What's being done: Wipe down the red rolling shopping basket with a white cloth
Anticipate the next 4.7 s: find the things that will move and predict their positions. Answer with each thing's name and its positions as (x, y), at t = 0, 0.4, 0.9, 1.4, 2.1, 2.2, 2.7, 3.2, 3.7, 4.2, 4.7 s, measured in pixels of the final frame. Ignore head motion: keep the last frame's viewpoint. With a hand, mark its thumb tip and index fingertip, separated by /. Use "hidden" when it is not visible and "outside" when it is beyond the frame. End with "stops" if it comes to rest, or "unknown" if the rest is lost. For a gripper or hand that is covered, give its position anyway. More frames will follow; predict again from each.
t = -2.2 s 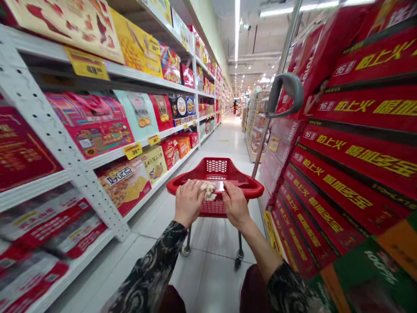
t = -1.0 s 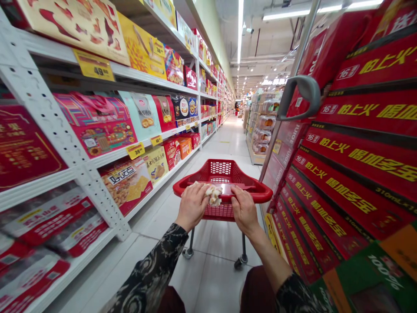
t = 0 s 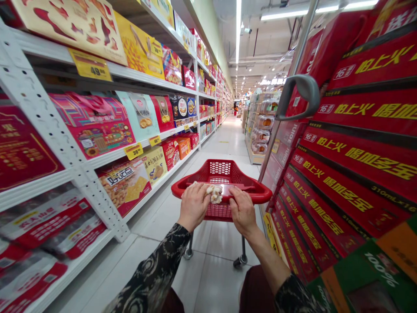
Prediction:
white cloth: (214, 194) (222, 195) (226, 186) (222, 187) (213, 186) (223, 181) (235, 183) (223, 188) (246, 188) (250, 187) (252, 185)
left hand: (209, 193)/(211, 185) (222, 198)/(224, 189) (227, 191)/(229, 187) (220, 191)/(221, 185) (206, 198)/(203, 180) (206, 198)/(202, 183) (205, 197)/(201, 183) (204, 198)/(199, 184) (200, 203)/(198, 184) (206, 205)/(203, 184) (204, 202)/(200, 184)
right hand: (232, 199)/(228, 189) (231, 200)/(227, 189) (233, 202)/(229, 189) (236, 200)/(233, 187) (223, 191)/(221, 186) (230, 186)/(227, 183) (241, 187)/(237, 185) (232, 201)/(225, 189) (256, 199)/(250, 187) (260, 194)/(253, 184) (263, 193)/(258, 183)

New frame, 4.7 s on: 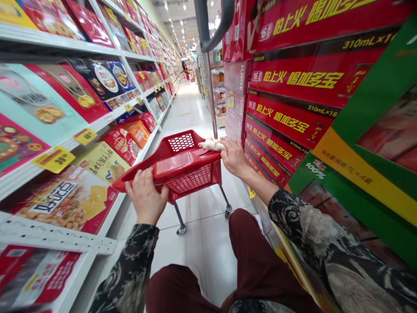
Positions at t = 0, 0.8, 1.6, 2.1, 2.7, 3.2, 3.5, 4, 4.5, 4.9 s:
red rolling shopping basket: (182, 163) (180, 163) (187, 219) (192, 233) (194, 235) (197, 241) (198, 244) (195, 251) (195, 241) (198, 244)
white cloth: (212, 145) (189, 154) (202, 180) (165, 223) (154, 227) (200, 198) (212, 192) (233, 183) (226, 183) (227, 178)
left hand: (165, 183)/(153, 167) (164, 184)/(154, 166) (163, 241)/(155, 208) (163, 245)/(150, 217) (166, 255)/(150, 228) (184, 246)/(168, 217) (191, 252)/(184, 220) (180, 262)/(172, 233) (145, 255)/(129, 235) (160, 257)/(144, 240)
right hand: (223, 150)/(217, 142) (194, 159)/(191, 149) (212, 188)/(207, 174) (183, 229)/(168, 214) (176, 236)/(160, 221) (215, 208)/(205, 191) (223, 201)/(216, 187) (245, 190)/(237, 178) (239, 193)/(231, 176) (240, 184)/(232, 169)

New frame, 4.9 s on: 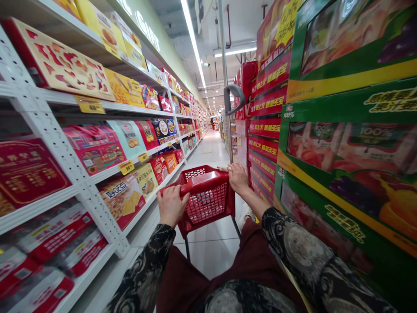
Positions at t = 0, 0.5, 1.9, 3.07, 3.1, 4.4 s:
red rolling shopping basket: (205, 197) (204, 196) (203, 197) (196, 197) (197, 197) (190, 193)
white cloth: (224, 169) (197, 177) (210, 172) (204, 179) (205, 179) (200, 181)
left hand: (188, 192)/(181, 186) (190, 194)/(187, 185) (202, 197)/(200, 189) (202, 196)/(198, 186) (202, 195)/(199, 186) (207, 196)/(200, 183)
right hand: (230, 171)/(228, 166) (204, 182)/(199, 174) (215, 176)/(211, 170) (211, 182)/(206, 181) (213, 181)/(208, 180) (207, 186)/(204, 179)

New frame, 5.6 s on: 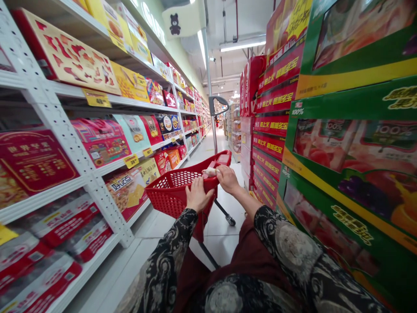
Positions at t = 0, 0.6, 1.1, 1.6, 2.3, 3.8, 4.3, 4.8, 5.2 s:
red rolling shopping basket: (184, 190) (181, 194) (184, 198) (187, 199) (191, 197) (194, 197) stops
white cloth: (210, 172) (209, 175) (205, 181) (207, 181) (205, 184) (219, 174) (207, 185) (207, 186) (217, 182)
left hand: (211, 189)/(203, 178) (208, 196)/(201, 182) (200, 204)/(192, 189) (205, 206)/(197, 189) (206, 206)/(200, 189) (205, 207)/(201, 190) (208, 207)/(203, 191) (210, 206)/(205, 192) (216, 199)/(214, 180)
right hand: (218, 172)/(215, 171) (213, 176)/(213, 176) (211, 184)/(208, 178) (213, 184)/(210, 179) (213, 186)/(208, 181) (226, 180)/(221, 173) (215, 189)/(210, 182) (216, 191)/(211, 183) (218, 188)/(215, 181)

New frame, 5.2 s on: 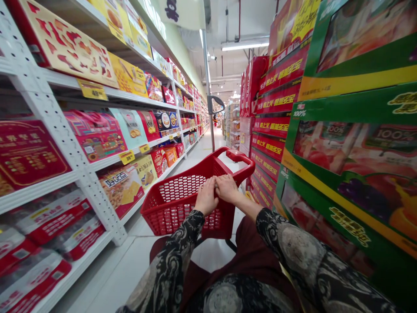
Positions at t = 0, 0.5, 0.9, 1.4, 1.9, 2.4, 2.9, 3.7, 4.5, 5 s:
white cloth: (216, 181) (220, 183) (202, 195) (187, 200) (176, 206) (176, 205) (187, 201) (200, 198) (162, 209) (146, 208)
left hand: (214, 198)/(213, 178) (223, 190)/(222, 179) (201, 195)/(201, 191) (184, 202)/(187, 195) (173, 205)/(176, 199) (174, 206)/(178, 200) (184, 203)/(188, 197) (194, 201)/(199, 193) (160, 212)/(165, 205) (145, 215)/(143, 208)
right hand: (216, 187)/(214, 180) (223, 181)/(220, 174) (221, 183)/(218, 175) (211, 195)/(207, 189) stops

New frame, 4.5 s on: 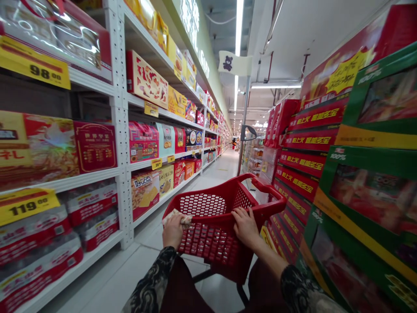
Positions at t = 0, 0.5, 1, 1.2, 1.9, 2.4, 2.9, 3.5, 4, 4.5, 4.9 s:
red rolling shopping basket: (218, 222) (217, 220) (216, 221) (216, 219) (217, 217) (219, 216) (220, 216) (221, 213) (221, 213) (217, 206) (216, 201)
white cloth: (183, 220) (170, 215) (177, 231) (183, 238) (204, 236) (216, 239) (223, 234) (232, 224) (228, 214) (255, 192) (247, 192)
left hand: (181, 223)/(186, 216) (168, 222)/(167, 214) (177, 234)/(181, 229) (184, 244)/(189, 239) (207, 245)/(213, 243) (222, 246)/(226, 246) (227, 241)/(233, 240) (232, 227)/(232, 221) (234, 219)/(234, 214) (211, 218)/(211, 206) (209, 213)/(212, 206)
right hand: (236, 222)/(231, 212) (236, 221)/(231, 212) (236, 221)/(231, 212) (236, 221)/(231, 212) (236, 222)/(232, 213) (236, 222)/(232, 214) (236, 221)/(231, 213) (232, 231)/(233, 217) (235, 231)/(228, 214) (261, 203)/(254, 192) (253, 203)/(246, 196)

